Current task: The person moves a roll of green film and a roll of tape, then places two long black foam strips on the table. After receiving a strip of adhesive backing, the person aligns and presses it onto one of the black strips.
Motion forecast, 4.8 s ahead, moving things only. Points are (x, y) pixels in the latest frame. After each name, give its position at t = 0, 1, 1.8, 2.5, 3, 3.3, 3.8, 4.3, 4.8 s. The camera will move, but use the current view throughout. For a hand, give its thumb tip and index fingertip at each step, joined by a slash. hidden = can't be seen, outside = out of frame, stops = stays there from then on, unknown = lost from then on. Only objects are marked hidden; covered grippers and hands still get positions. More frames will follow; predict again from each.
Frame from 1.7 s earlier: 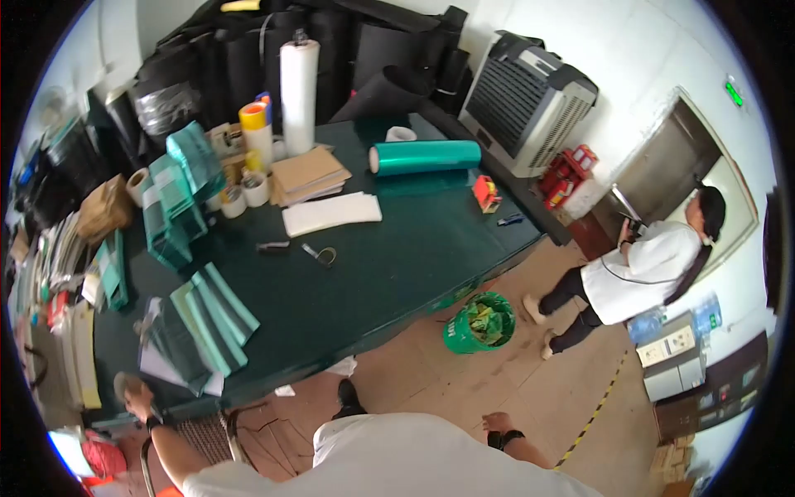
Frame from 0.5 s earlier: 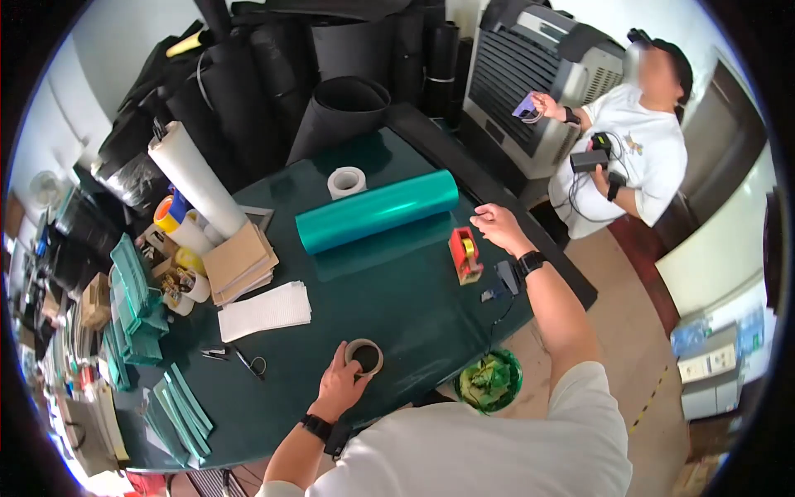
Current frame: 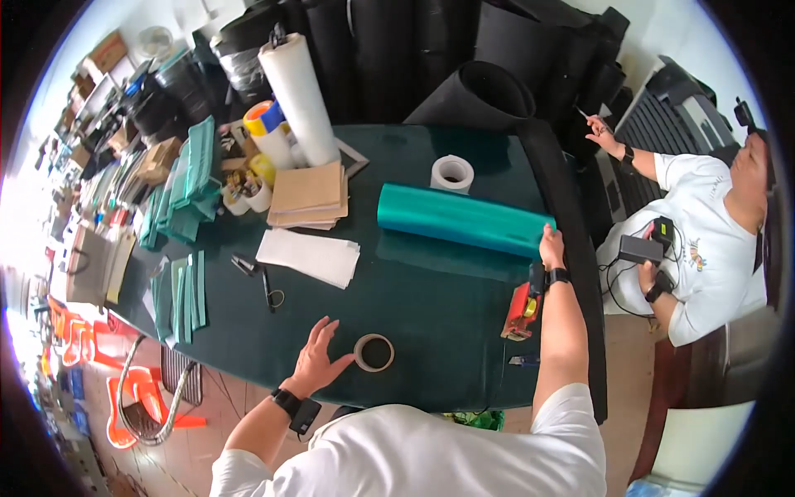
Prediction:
green film roll: (465, 220) (436, 348) (180, 392) (187, 336) (177, 352) stops
brown tape roll: (374, 353) (374, 353) (374, 353) (374, 353) (374, 353) (374, 353) (356, 407) (360, 407) (366, 410)
stack of long black foam strips: (569, 236) (569, 236) (569, 236) (569, 236) (569, 236) (569, 236) (569, 236) (578, 338) (574, 387)
left hand: (351, 359)/(337, 324) (397, 347)/(364, 301) (272, 391)/(223, 369) (254, 371)/(214, 356) (253, 385)/(221, 370) (275, 406)/(240, 390) (369, 427)/(343, 398) (368, 423)/(345, 396) (372, 424)/(350, 398)
right hand: (542, 221)/(550, 225) (536, 332)/(565, 318) (174, 446)/(166, 432) (234, 436)/(215, 420) (500, 421)/(533, 419) (506, 404)/(533, 401) (578, 429)/(592, 425) (598, 463)/(593, 455) outside/(573, 481)

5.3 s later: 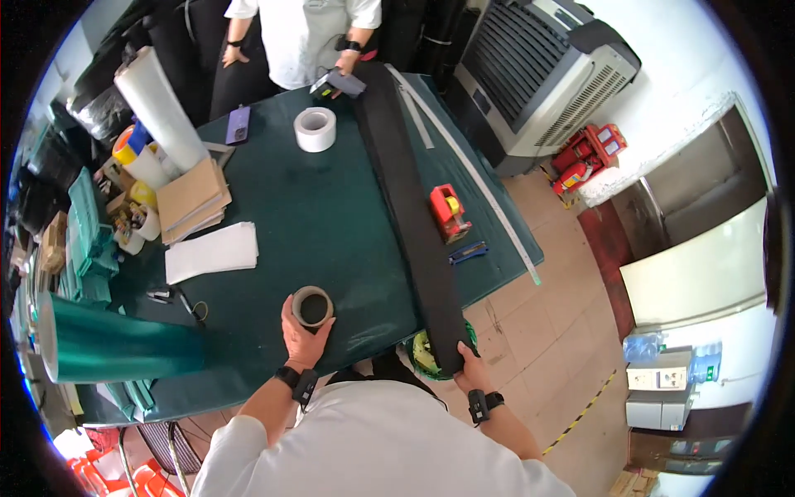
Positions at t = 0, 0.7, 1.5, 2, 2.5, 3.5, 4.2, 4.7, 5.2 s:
stack of long black foam strips: (412, 217) (408, 213) (382, 207) stops
right hand: (461, 344)/(455, 340) (474, 345)/(469, 341) (416, 363)/(424, 345) (372, 311)/(381, 282) (380, 302)/(388, 278) stops

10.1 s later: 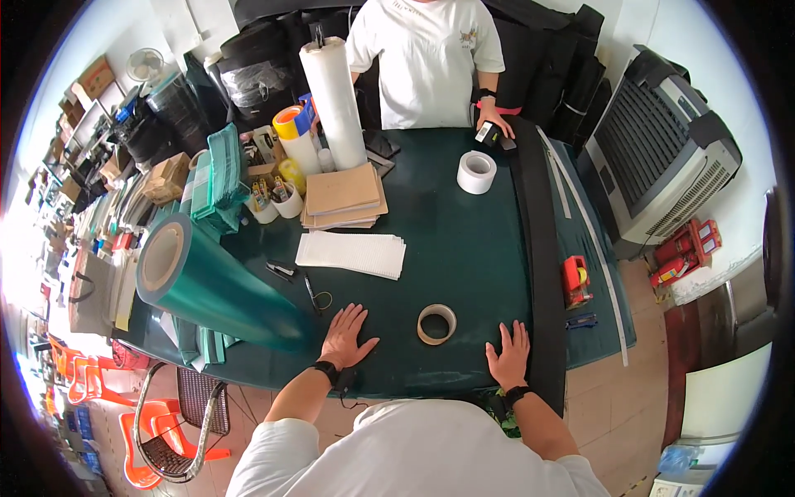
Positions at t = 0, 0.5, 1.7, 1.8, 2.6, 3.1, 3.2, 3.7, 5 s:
stack of long black foam strips: (544, 258) (544, 258) (547, 272) (547, 272) (525, 285) (524, 292) (524, 292) (521, 283) (517, 279)

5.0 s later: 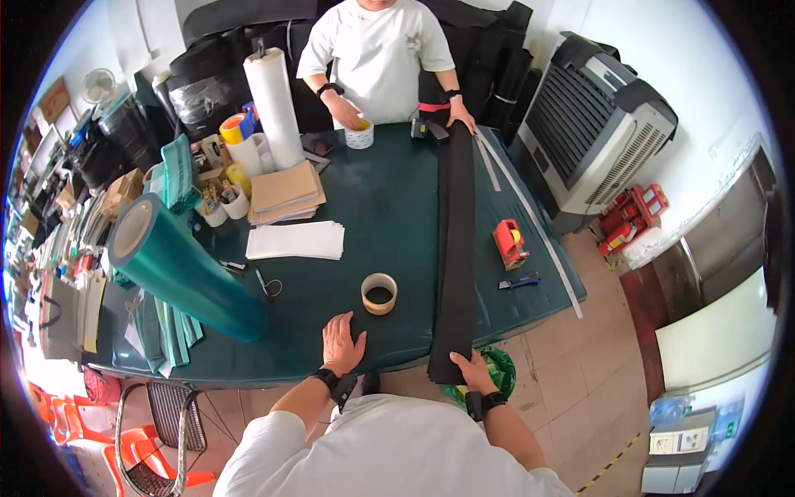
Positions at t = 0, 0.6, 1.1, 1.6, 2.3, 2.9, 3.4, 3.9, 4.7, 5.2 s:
stack of long black foam strips: (456, 246) (465, 247) (465, 245) (471, 237) (453, 259) (419, 265) (432, 268) (433, 267) (448, 275) (460, 269)
right hand: (453, 354)/(455, 347) (464, 354)/(466, 347) (470, 348)/(467, 347) (472, 351)/(470, 346) (487, 399)/(483, 392) (483, 411)/(480, 399) (477, 395)/(474, 388) (475, 395)/(472, 388) (475, 396)/(475, 389) (470, 374)/(479, 353)

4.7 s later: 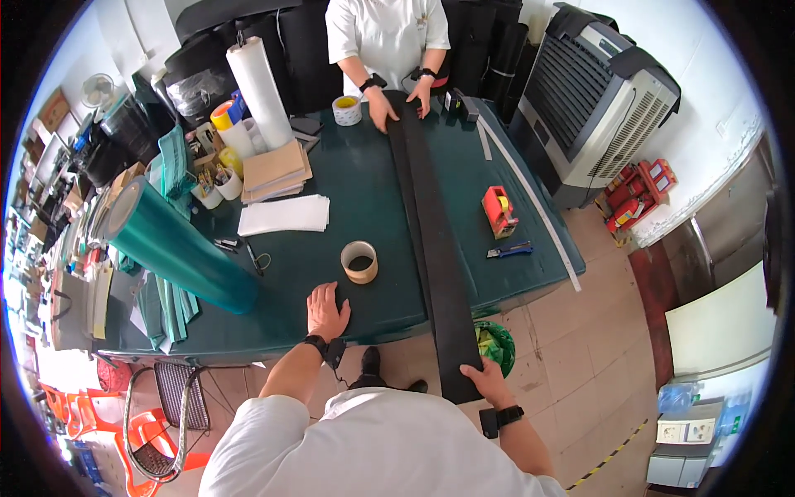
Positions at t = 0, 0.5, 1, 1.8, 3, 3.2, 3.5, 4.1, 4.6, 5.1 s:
stack of long black foam strips: (432, 242) (445, 235) (448, 222) (447, 198) (463, 214) stops
right hand: (463, 367)/(465, 361) (457, 344)/(467, 323) (437, 339)/(473, 299) (453, 345)/(477, 299) (479, 355)/(495, 317) (479, 353)/(496, 320) (455, 355)/(466, 322) (436, 333)/(438, 304) (442, 328)/(442, 303) (462, 225)/(464, 203)

